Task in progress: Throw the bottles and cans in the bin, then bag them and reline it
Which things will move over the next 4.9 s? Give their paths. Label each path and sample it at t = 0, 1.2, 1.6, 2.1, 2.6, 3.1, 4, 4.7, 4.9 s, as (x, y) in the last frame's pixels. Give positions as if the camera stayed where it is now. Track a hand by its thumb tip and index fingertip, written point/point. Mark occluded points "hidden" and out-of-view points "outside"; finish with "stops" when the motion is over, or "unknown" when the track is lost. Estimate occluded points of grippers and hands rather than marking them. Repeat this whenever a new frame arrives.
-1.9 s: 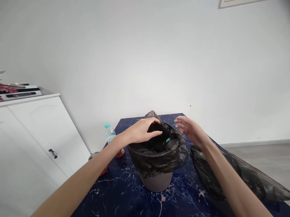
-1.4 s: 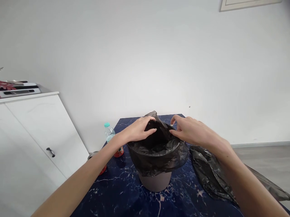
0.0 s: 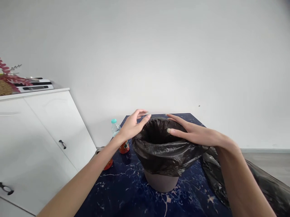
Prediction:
clear plastic bottle with teal cap: (116, 131) (160, 107) (162, 132) (165, 135) stops
orange soda can: (124, 146) (124, 146) (124, 146) (124, 146) (125, 146) (132, 104) (159, 147) stops
orange soda can: (106, 162) (106, 162) (106, 162) (106, 162) (106, 162) (106, 162) (105, 159) (150, 116) (165, 125)
left hand: (149, 116)/(148, 113) (145, 93)/(135, 73) (168, 122)/(166, 106) (147, 110)/(148, 108) (132, 145)/(129, 135) (133, 108)/(126, 90) (112, 160)/(109, 147) (151, 122)/(138, 90) (168, 132)/(164, 99)
right hand: (168, 131)/(167, 115) (178, 128)/(172, 118) (178, 129)/(169, 117) (176, 123)/(171, 116) (170, 135)/(165, 117) (171, 133)/(165, 116) (170, 133)/(163, 118) (173, 127)/(166, 114) (175, 126)/(168, 113)

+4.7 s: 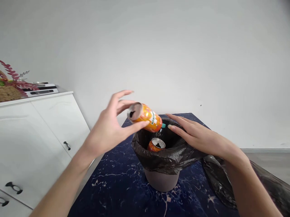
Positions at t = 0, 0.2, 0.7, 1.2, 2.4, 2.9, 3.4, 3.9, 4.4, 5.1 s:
orange soda can: (145, 118) (160, 125) (164, 126) (159, 136) (156, 144) (156, 144) (156, 144) (156, 144) (156, 144) hidden
black trash bag: (163, 156) (164, 156) (165, 156) (164, 155) (161, 127) (162, 134) (165, 136) (159, 130) (160, 135) (164, 142)
left hand: (147, 123)/(134, 93) (164, 132)/(160, 101) (171, 137)/(172, 108) (167, 141)/(167, 116) (121, 116)/(113, 119) (106, 140)/(102, 139) unknown
right hand: (169, 127)/(164, 114) (172, 126)/(165, 114) (175, 121)/(168, 111) (173, 124)/(167, 114) (203, 107)/(200, 93) (219, 115)/(211, 112) (200, 146)/(178, 113) (187, 105)/(173, 108) (187, 100)/(189, 108) (184, 102)/(176, 109)

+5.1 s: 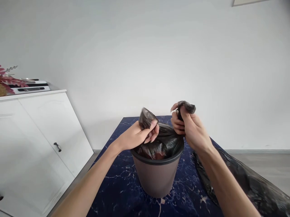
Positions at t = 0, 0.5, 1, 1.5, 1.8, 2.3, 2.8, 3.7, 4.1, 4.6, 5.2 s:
black trash bag: (159, 144) (162, 137) (163, 141) (165, 145) (160, 147) (160, 144) (159, 145) stops
left hand: (158, 124)/(158, 136) (170, 137)/(171, 135) (194, 161)/(187, 127) (163, 143)/(164, 135) (157, 136)/(159, 141) (158, 125)/(161, 122) (158, 125)/(159, 128) (144, 128)/(142, 130) (148, 126)/(149, 125) (155, 126)/(157, 127) (151, 123)/(152, 125)
right hand: (179, 105)/(172, 112) (150, 153)/(154, 116) unknown

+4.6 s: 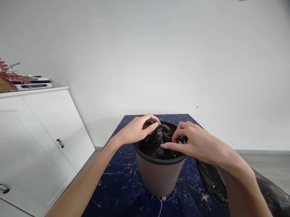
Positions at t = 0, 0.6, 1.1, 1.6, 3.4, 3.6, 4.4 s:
black trash bag: (159, 143) (161, 142) (157, 143) (157, 145) (200, 112) (197, 118) (191, 131)
mauve plastic waste bin: (160, 170) (160, 170) (160, 170) (160, 170) (153, 154) (146, 146) (135, 139)
left hand: (158, 124)/(160, 124) (154, 121)/(154, 123) (140, 119)/(140, 120) (143, 115)/(144, 115) (158, 156)/(149, 156) (152, 142)/(145, 144) (141, 133)/(136, 131)
right hand: (162, 144)/(175, 148) (173, 136)/(184, 143) (181, 136)/(186, 143) (175, 134)/(180, 136) (226, 98)/(223, 101) unknown

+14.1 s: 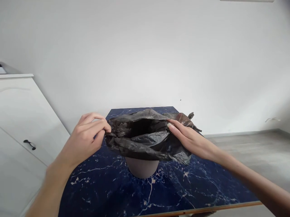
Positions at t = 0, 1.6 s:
left hand: (104, 128)/(109, 136) (113, 112)/(117, 115)
right hand: (168, 127)/(162, 121) (163, 113)/(164, 115)

